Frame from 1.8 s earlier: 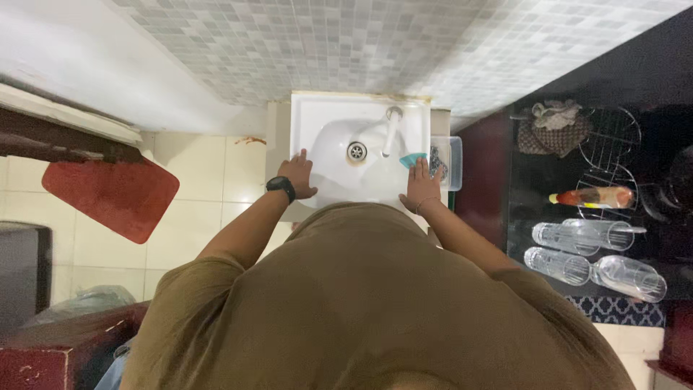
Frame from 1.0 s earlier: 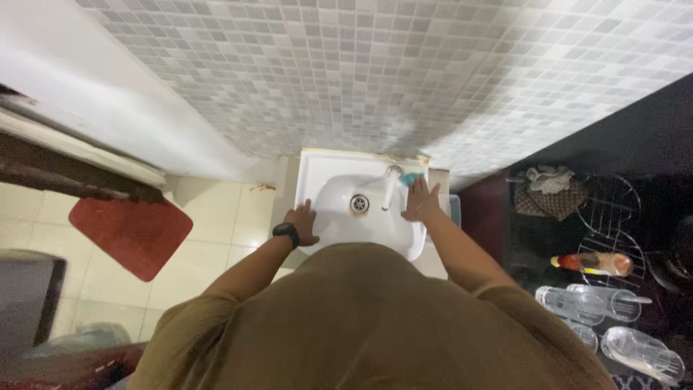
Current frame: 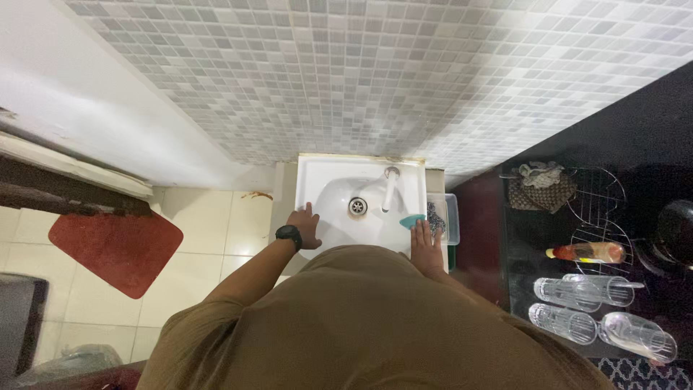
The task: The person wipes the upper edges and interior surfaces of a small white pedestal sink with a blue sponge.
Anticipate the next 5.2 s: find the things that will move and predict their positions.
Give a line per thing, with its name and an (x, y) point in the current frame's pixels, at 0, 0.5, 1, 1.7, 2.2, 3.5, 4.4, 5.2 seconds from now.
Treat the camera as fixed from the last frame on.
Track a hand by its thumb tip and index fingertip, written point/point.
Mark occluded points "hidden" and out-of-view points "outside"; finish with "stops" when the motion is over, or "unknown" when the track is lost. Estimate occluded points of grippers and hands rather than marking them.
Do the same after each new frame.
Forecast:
blue sponge: (413, 222) (411, 201) (413, 197) (412, 210) (408, 186) (414, 228) (406, 199) (411, 221)
left hand: (316, 243)/(312, 216) (315, 244)/(310, 220) (317, 249)/(313, 224) (316, 248)/(311, 222) (315, 246)/(308, 223) (314, 189)/(317, 168) (299, 185)/(300, 173) (313, 245)/(307, 226)
right hand: (400, 251)/(414, 225) (400, 232)/(412, 203) (404, 231)/(414, 201) (407, 244)/(413, 214) (404, 219)/(409, 189) (417, 250)/(416, 230) (412, 223)/(409, 203) (415, 246)/(414, 223)

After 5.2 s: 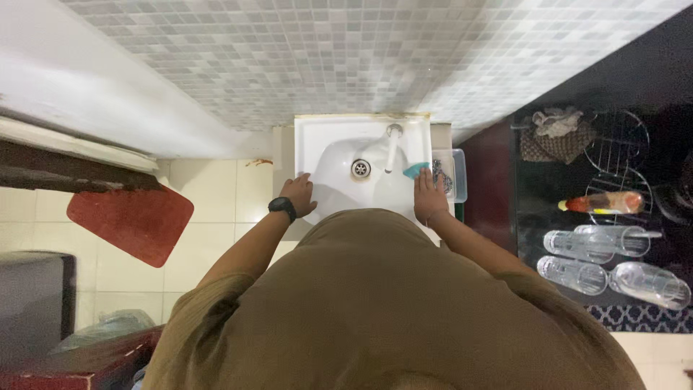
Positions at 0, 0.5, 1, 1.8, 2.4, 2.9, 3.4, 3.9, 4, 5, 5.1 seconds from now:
blue sponge: (416, 171) (413, 166) (406, 163) (388, 161) (409, 165) (413, 167) (413, 162) (417, 166) (416, 165) (418, 168) (418, 177)
left hand: (315, 203)/(308, 185) (317, 205)/(307, 189) (316, 204)/(304, 181) (311, 197)/(294, 185) (324, 205)/(310, 189) (324, 212)/(313, 193) stops
right hand: (421, 198)/(419, 174) (417, 192)/(416, 168) (415, 191)/(409, 166) (401, 189)/(391, 164) (414, 198)/(412, 168) (416, 202)/(417, 171) (415, 195)/(416, 168) (419, 195)/(419, 170) (419, 193)/(419, 165) (413, 201)/(420, 171) (414, 210)/(420, 180)

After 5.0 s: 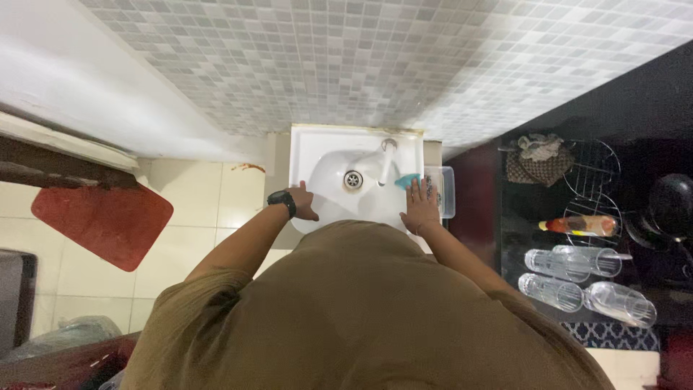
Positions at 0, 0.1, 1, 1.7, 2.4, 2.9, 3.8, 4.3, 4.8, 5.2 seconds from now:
blue sponge: (407, 182) (407, 190) (404, 156) (405, 188) (399, 149) (394, 158) (397, 194) stops
right hand: (401, 213)/(408, 185) (401, 222)/(408, 194) (402, 188)/(406, 159) (399, 218)/(406, 192) (396, 182)/(401, 153) (384, 189)/(397, 162) (388, 224)/(400, 197) (390, 225)/(402, 195) (390, 218)/(402, 189) (392, 223)/(400, 193)

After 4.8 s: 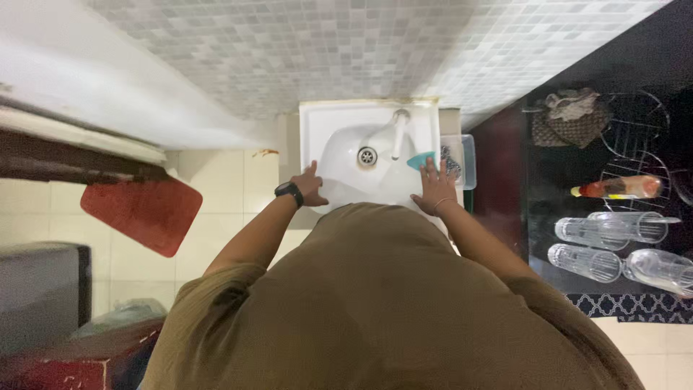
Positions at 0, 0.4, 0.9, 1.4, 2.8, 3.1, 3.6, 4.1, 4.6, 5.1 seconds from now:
blue sponge: (421, 161) (418, 163) (415, 158) (412, 148) (419, 152) (417, 124) (421, 132) (420, 156) (416, 126) (418, 99)
left hand: (326, 203)/(319, 183) (328, 202)/(319, 177) (329, 194)/(317, 169) (328, 198)/(316, 172) (337, 198)/(318, 182) (334, 200)/(318, 177) stops
right hand: (412, 195)/(423, 163) (415, 200)/(421, 168) (414, 198)/(418, 163) (411, 181)/(416, 150) (413, 181)/(424, 151) (413, 151)/(421, 124) (413, 164)/(424, 133) (418, 189)/(424, 158) (409, 158)/(415, 128) (414, 140)/(419, 101)

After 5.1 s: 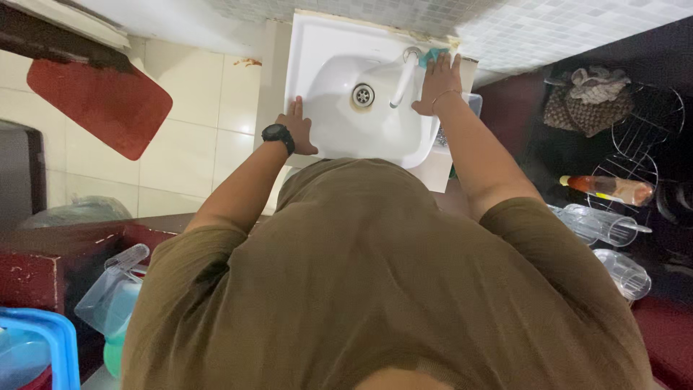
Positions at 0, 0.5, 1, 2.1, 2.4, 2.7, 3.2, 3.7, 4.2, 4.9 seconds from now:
blue sponge: (433, 57) (424, 102) (424, 112) (428, 108) (426, 130) (428, 110) (433, 73) (426, 112) (398, 151) (302, 111)
left hand: (312, 152)/(303, 123) (311, 153)/(303, 125) (313, 152)/(304, 121) (314, 152)/(304, 124) (314, 154)/(304, 123) (314, 154)/(304, 123) (312, 156)/(303, 128) (314, 156)/(304, 127) (336, 149)/(337, 138) (312, 121)/(307, 111)
right hand: (417, 106)/(434, 60) (408, 140)/(425, 105) (406, 144)/(421, 113) (405, 143)/(423, 108) (403, 163)/(420, 129) (406, 144)/(421, 109) (408, 107)/(430, 70) (406, 146)/(421, 111) (402, 164)/(403, 156) (383, 150)/(384, 151)

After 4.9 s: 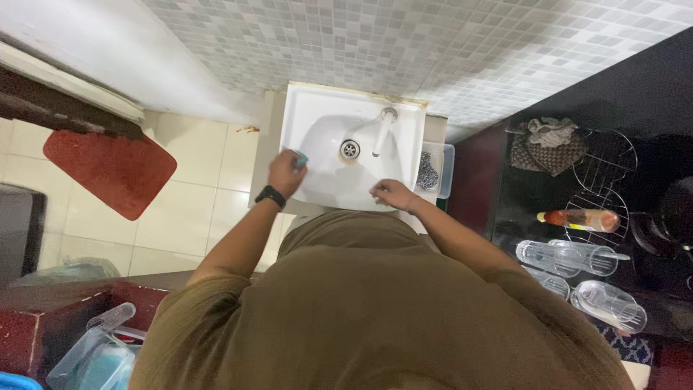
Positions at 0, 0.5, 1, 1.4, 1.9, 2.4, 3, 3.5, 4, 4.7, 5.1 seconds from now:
blue sponge: (298, 159) (302, 154) (296, 151) (292, 166) (300, 136) (304, 120) (288, 167) (297, 141) (342, 113) (294, 146) (288, 177)
left hand: (307, 168)/(302, 160) (299, 157)/(296, 148) (295, 166)/(298, 158) (302, 192)/(293, 165) (308, 164)/(299, 136) (316, 150)/(304, 119) (309, 198)/(291, 169) (314, 170)/(296, 139) (350, 153)/(342, 110) (307, 182)/(294, 146) (306, 208)/(291, 177)
right hand: (371, 191)/(373, 192) (383, 191)/(383, 192) (386, 189)/(386, 191) stops

